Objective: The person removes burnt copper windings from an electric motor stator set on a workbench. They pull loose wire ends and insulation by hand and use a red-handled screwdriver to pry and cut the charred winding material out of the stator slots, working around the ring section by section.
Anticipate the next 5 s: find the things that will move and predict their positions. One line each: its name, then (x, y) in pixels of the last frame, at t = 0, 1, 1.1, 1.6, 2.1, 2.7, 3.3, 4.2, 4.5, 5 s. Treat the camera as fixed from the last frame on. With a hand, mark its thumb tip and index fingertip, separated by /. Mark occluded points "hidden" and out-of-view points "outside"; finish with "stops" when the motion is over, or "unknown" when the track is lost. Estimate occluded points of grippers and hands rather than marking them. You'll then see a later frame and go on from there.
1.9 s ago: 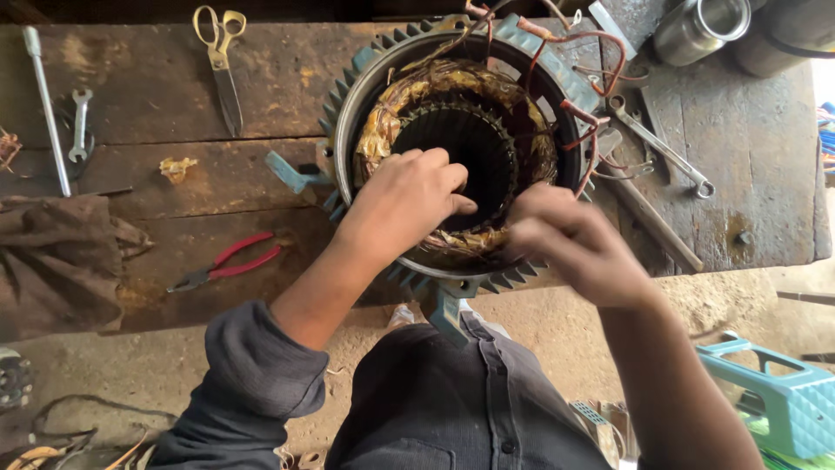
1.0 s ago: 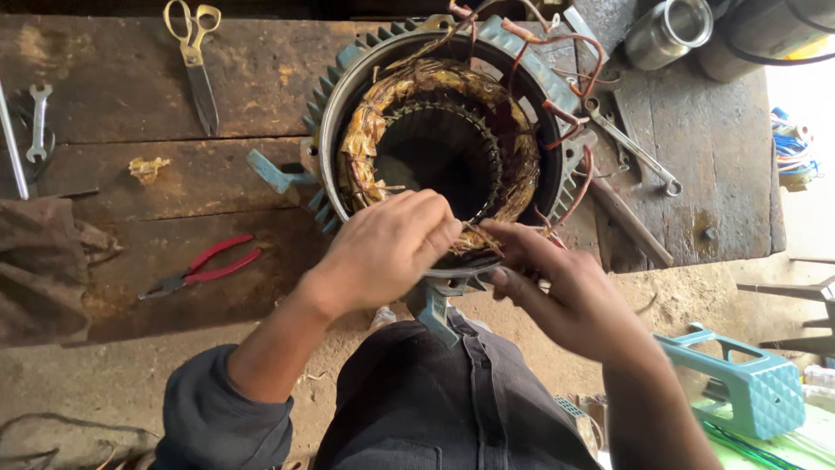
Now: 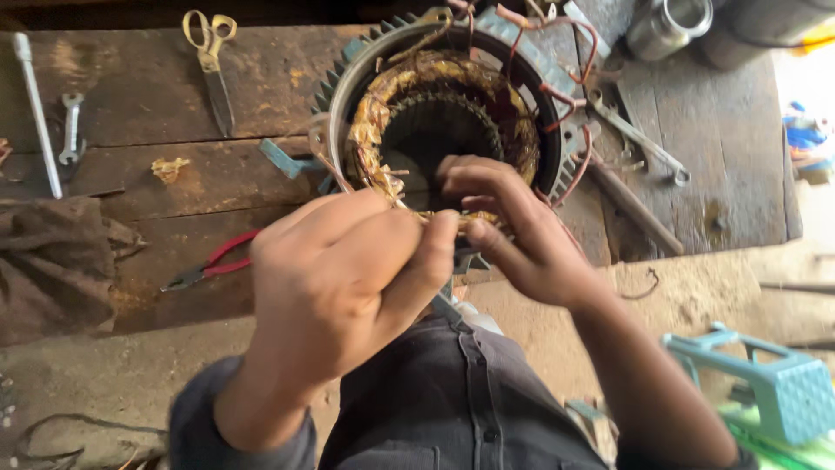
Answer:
strip of burnt winding insulation: (437, 218) (496, 211) (484, 184) (472, 116) (349, 170) (172, 246) hidden hidden hidden hidden
left hand: (434, 233)/(386, 273) (461, 275)/(473, 248) (437, 197)/(436, 210) (437, 162)/(439, 122) (457, 227)/(433, 213) (61, 197)/(80, 195) (290, 253)/(278, 243) (366, 201)/(363, 213) (364, 170)/(354, 174) (394, 167)/(369, 168)
right hand: (469, 218)/(455, 193) (476, 292)/(479, 282) (472, 300)/(473, 288) (478, 317)/(483, 302) (497, 326)/(503, 306) (513, 318)/(514, 299) (525, 283)/(528, 270) (504, 303)/(510, 285) (502, 303)/(509, 285) (504, 310)/(509, 291)

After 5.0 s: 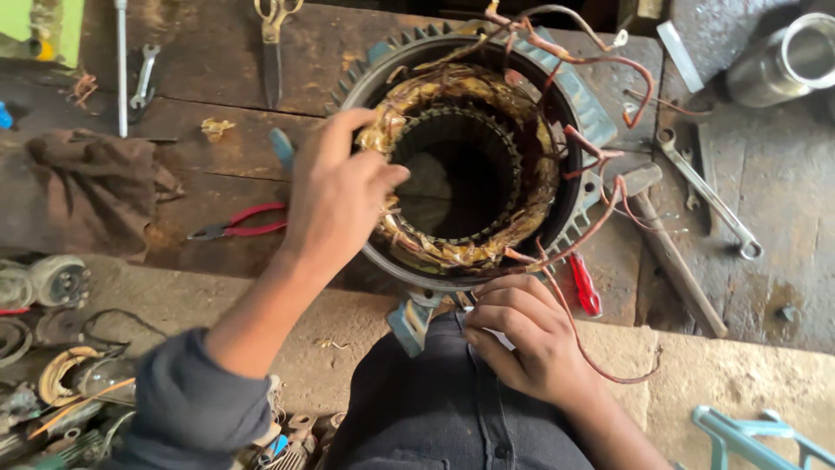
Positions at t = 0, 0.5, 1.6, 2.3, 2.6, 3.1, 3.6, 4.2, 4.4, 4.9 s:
red-handled screwdriver: (581, 274) (581, 274) (581, 274) (608, 263) (745, 335) (683, 345) (796, 449) (656, 413) (607, 400) (598, 355)
left hand: (402, 176)/(381, 172) (334, 179)/(333, 177) (285, 281)/(344, 265) (410, 247)/(408, 231) (409, 241)/(395, 237) (407, 241)/(411, 233) (421, 289)/(427, 228) (451, 311)/(446, 283) (461, 301)/(452, 258) (458, 311)/(466, 281)
right hand: (467, 331)/(472, 316) (479, 357)/(482, 341) (598, 278)/(601, 268) (614, 269)/(610, 246) (716, 332)/(732, 287) (705, 434)/(732, 386) outside outside/(721, 469) outside/(688, 460) outside/(694, 429)

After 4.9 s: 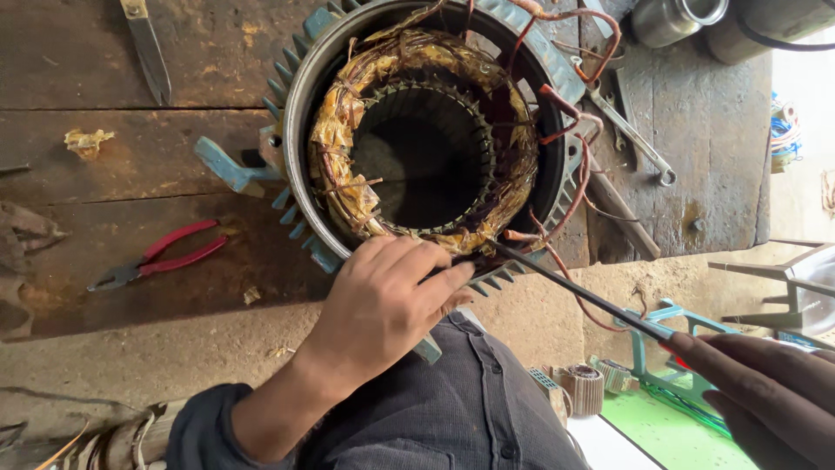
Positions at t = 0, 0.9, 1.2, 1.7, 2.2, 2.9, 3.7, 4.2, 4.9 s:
red-handled screwdriver: (620, 313) (612, 301) (597, 281) (576, 274) (581, 272) (597, 286) (564, 299) (581, 331) (549, 353)
left hand: (469, 301)/(468, 268) (406, 253)/(418, 235) (403, 240)/(410, 212) (424, 236)/(431, 235) (413, 225)/(418, 218) (425, 236)/(411, 244) (378, 226)/(389, 220) (382, 230)/(388, 226) (382, 247)/(401, 219)
right hand: (711, 396)/(682, 348) (675, 348)/(635, 298) (693, 346)/(642, 283) (679, 334)/(616, 279) (642, 326)/(604, 271) (683, 348)/(641, 292) (655, 363)/(599, 304) (643, 401)/(611, 345) (602, 422)/(583, 369)

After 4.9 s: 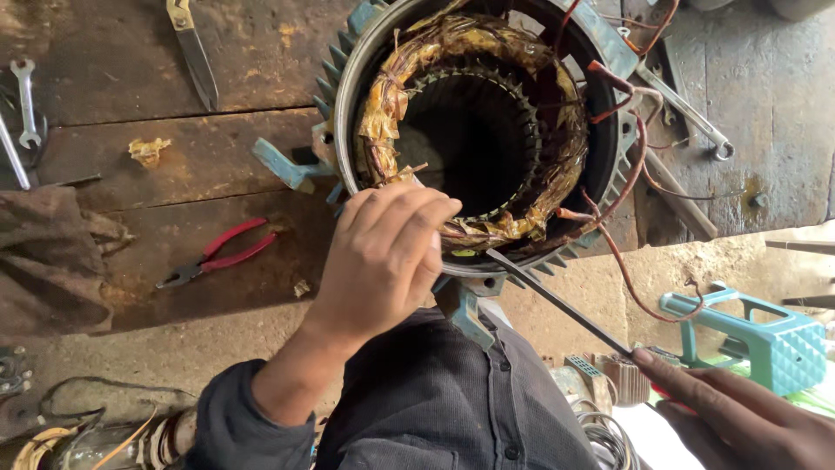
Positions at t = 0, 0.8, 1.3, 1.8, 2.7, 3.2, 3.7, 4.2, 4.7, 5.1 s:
red-handled screwdriver: (603, 337) (570, 330) (602, 341) (553, 311) (609, 332) (684, 309) (688, 240) (677, 210) (685, 205) (677, 210)
left hand: (431, 234)/(449, 205) (454, 248)/(462, 224) (457, 291)/(451, 262) (416, 205)/(413, 186) (474, 234)/(446, 226) (482, 223)/(448, 232) (495, 230)/(472, 222) (539, 115)/(539, 90) (480, 104)/(479, 95) (481, 116)/(475, 105)
right hand: (662, 407)/(640, 353) (611, 400)/(599, 355) (635, 401)/(637, 358) (627, 387)/(588, 332) (667, 401)/(651, 351) (705, 368)/(717, 324) (712, 299)/(722, 262) (714, 267)/(719, 227) (724, 260)/(725, 222) (714, 272)/(719, 228)

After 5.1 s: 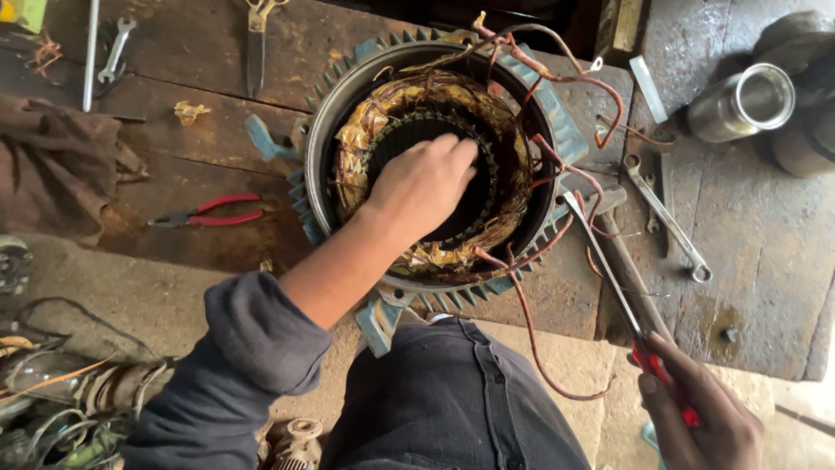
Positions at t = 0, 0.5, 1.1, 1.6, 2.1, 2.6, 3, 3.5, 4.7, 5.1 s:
red-handled screwdriver: (625, 308) (607, 308) (578, 318) (504, 341) (640, 334) (578, 308) (545, 284) (547, 304) stops
left hand: (467, 169)/(465, 159) (460, 175)/(513, 133) (334, 214)/(336, 198) (380, 200)/(366, 165) (363, 194)/(351, 196) (351, 217)/(335, 213) (362, 190)/(352, 193) (286, 118)/(289, 108) (347, 281)/(282, 251) (343, 318)/(331, 288)
right hand: (646, 379)/(660, 338) (629, 381)/(645, 344) (608, 408)/(626, 359) (545, 408)/(561, 362) (640, 412)/(673, 382) (574, 354)/(594, 334) (537, 288)/(554, 261) (686, 369)/(712, 352) (581, 180)/(563, 130) (585, 146)/(565, 121)

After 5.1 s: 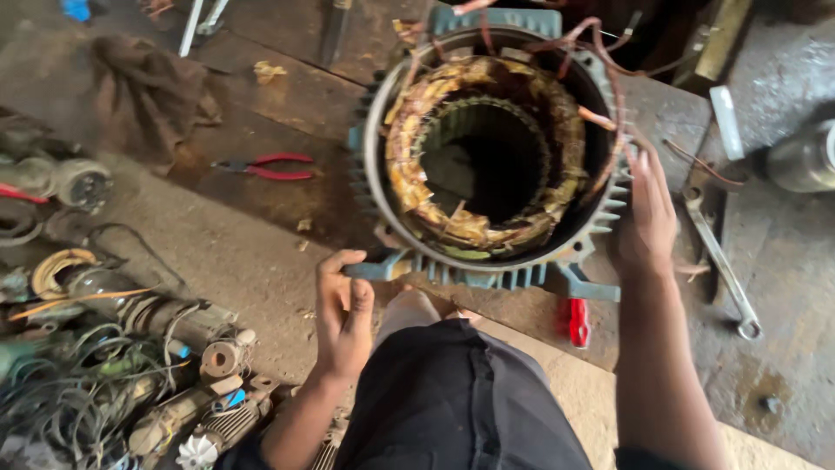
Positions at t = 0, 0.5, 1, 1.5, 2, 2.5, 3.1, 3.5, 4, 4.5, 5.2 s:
red-handled pliers: (262, 167) (262, 167) (289, 159) (304, 165) (495, 403) (587, 357) (523, 315) (558, 306) (554, 327) (498, 359) (589, 363)
left hand: (364, 284)/(359, 256) (282, 174)/(255, 126) (307, 160)/(276, 150) (280, 188)/(288, 208) (418, 340)/(421, 328) (488, 234)/(499, 198) (483, 229)/(474, 211) (480, 231)/(479, 219) (478, 235)/(485, 221) (464, 203)/(484, 172) (477, 222)/(468, 215)
right hand: (645, 167)/(629, 138) (721, 364)/(719, 340) (608, 368)/(653, 333) (550, 397)/(638, 388) (492, 408)/(530, 390) (593, 417)/(605, 407) (529, 364)/(560, 345) (572, 363)/(599, 338) (547, 379)/(576, 393) (492, 376)/(484, 381) (571, 416)/(601, 413)

